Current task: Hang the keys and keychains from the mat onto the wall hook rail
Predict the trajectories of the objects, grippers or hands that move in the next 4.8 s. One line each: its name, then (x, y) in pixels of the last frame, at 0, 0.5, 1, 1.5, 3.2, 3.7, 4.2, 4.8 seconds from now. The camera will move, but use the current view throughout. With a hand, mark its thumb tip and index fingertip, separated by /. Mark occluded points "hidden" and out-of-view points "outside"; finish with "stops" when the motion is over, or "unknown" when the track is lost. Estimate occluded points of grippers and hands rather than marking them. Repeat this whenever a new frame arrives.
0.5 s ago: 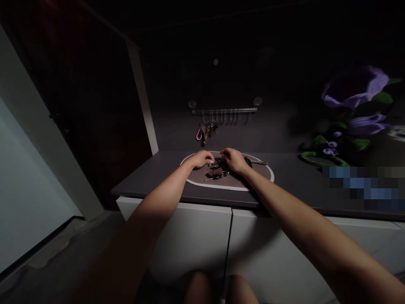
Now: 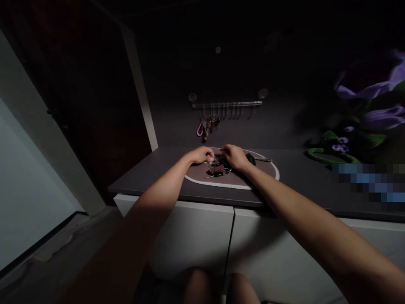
small key bunch with dark heads: (214, 161) (213, 156) (215, 151) (218, 150) hidden (223, 125) stops
left hand: (213, 160)/(214, 160) (213, 152)/(213, 152) (217, 145)/(213, 145) (219, 144)/(215, 143) (213, 145)/(214, 144) (212, 145)/(213, 145) (213, 146)/(213, 146) (215, 148)/(215, 147)

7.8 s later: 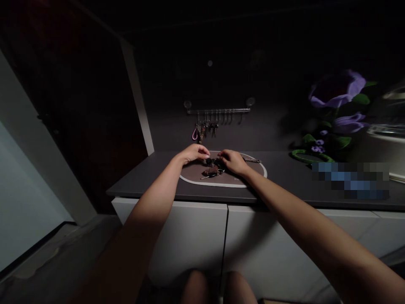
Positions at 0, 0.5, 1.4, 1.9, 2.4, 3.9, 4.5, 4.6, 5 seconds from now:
black-headed key on a ring: (209, 161) (209, 157) (215, 154) (217, 151) (223, 133) (221, 128) stops
left hand: (210, 158)/(209, 155) (212, 150)/(211, 148) (217, 150)/(215, 148) (218, 148)/(216, 145) (215, 146)/(213, 147) (210, 148)/(210, 148) (214, 155)/(215, 155) (215, 155)/(215, 156) (215, 158)/(215, 158)
right hand: (221, 157)/(217, 156) (216, 155)/(214, 154) (217, 151)/(217, 151) (219, 147)/(219, 149) (225, 127)/(226, 128) (224, 123)/(223, 124) (225, 127)/(223, 128) (224, 130)/(222, 130) (224, 145)/(223, 143)

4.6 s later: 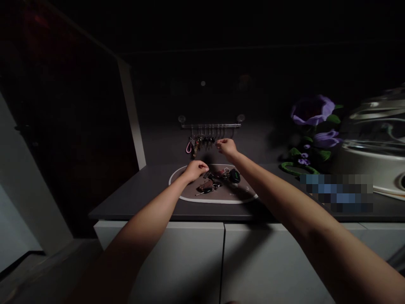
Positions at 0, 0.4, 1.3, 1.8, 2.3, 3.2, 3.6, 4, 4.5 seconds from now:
silver and black keys on a large ring: (215, 176) (215, 176) (215, 176) (210, 173) (208, 169) (208, 169) (213, 168) (215, 160) (221, 144)
left hand: (209, 169)/(209, 169) (209, 172)/(209, 171) (209, 172)/(208, 173) (206, 165)/(206, 166) (205, 157)/(204, 158) (208, 159)/(206, 160) (211, 162)/(210, 162) (211, 161)/(210, 161) (209, 159)/(208, 162)
right hand: (217, 143)/(215, 144) (217, 159)/(216, 157) (217, 168)/(214, 167) (216, 167)/(214, 166) (213, 164)/(210, 161) (214, 160)/(213, 160) (215, 157)/(215, 156) (217, 148)/(216, 149) (222, 133)/(223, 134)

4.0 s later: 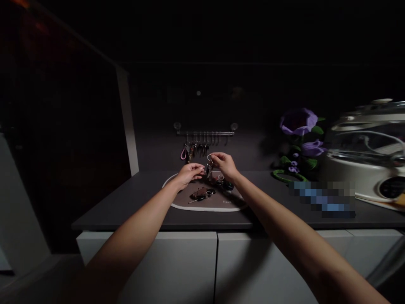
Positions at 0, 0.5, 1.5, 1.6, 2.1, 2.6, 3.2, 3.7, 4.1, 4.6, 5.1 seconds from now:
silver and black keys on a large ring: (209, 166) (214, 151) (213, 149) (213, 150) (215, 152) (211, 153) stops
keys with brown leather fob: (201, 195) (201, 195) (201, 195) (201, 195) (201, 195) (201, 195) (200, 194) (199, 185) (197, 176) (195, 171) (196, 170)
left hand: (205, 168)/(204, 167) (203, 165)/(202, 169) (201, 166)/(200, 170) (201, 166)/(200, 170) (201, 167)/(200, 170) (202, 176)/(202, 176) (204, 191)/(205, 189) (200, 172)/(200, 170) (190, 159)/(191, 159) (185, 154)/(189, 154) (187, 154)/(191, 152)
right hand: (210, 155)/(210, 155) (216, 140)/(217, 141) (215, 140)/(215, 139) (215, 141)/(215, 140) (215, 145)/(215, 144) (213, 159)/(213, 160) (212, 177)/(209, 176) (212, 175)/(209, 175) (206, 175)/(204, 174) (202, 177)/(200, 177) (197, 181)/(200, 180)

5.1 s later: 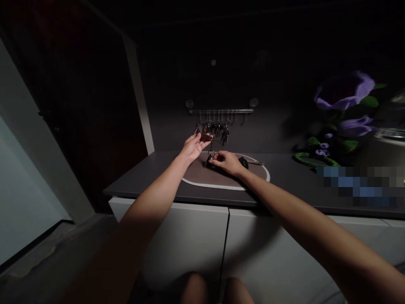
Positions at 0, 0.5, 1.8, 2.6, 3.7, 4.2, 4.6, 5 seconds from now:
keys with brown leather fob: (209, 149) (210, 148) (232, 142) hidden (233, 134) (239, 134) stops
left hand: (200, 133)/(204, 131) (198, 135)/(200, 132) (221, 156)/(220, 156) (216, 150)/(218, 153) (215, 150)/(216, 153) (226, 151)/(227, 151) (245, 159)/(242, 160) (249, 168)/(239, 167)
right hand: (210, 161)/(214, 161) (218, 149)/(218, 150) (235, 126)/(235, 129) unknown

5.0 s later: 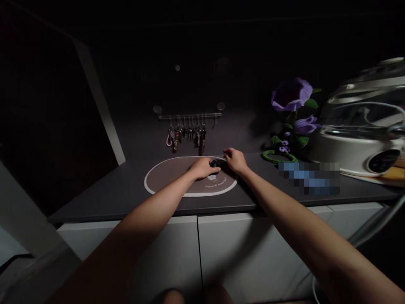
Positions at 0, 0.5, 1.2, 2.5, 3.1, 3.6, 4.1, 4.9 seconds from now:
keychain with dark green pouch and red charm: (216, 165) (213, 165) (203, 154) (216, 156) (214, 163) (210, 162) (210, 157) (209, 141)
left hand: (220, 170)/(212, 170) (209, 164)/(210, 164) (196, 147)/(200, 144) (208, 158)/(210, 153) (214, 151)/(215, 152) (210, 147)/(210, 148) (209, 145)/(210, 145) (194, 141)/(197, 143)
right hand: (226, 154)/(222, 152) (225, 156)/(220, 154) (217, 153)/(214, 151) (224, 142)/(224, 145) (217, 147)/(217, 149) (215, 149)/(214, 149) (213, 143)/(213, 146) (214, 120)/(213, 123)

